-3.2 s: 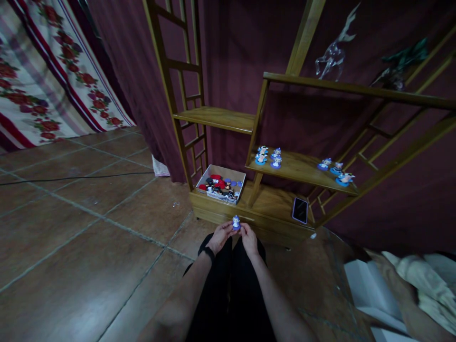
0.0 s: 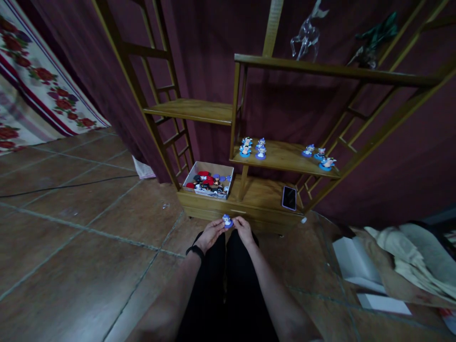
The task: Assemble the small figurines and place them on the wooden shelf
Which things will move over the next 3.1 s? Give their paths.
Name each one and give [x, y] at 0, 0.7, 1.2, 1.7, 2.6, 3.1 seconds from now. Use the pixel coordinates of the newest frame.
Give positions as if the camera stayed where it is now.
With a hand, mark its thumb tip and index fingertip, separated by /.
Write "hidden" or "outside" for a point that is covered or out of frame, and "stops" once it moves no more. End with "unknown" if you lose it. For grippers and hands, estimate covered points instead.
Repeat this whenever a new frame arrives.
right hand: [234, 220]/[231, 223] [228, 225]/[229, 218] stops

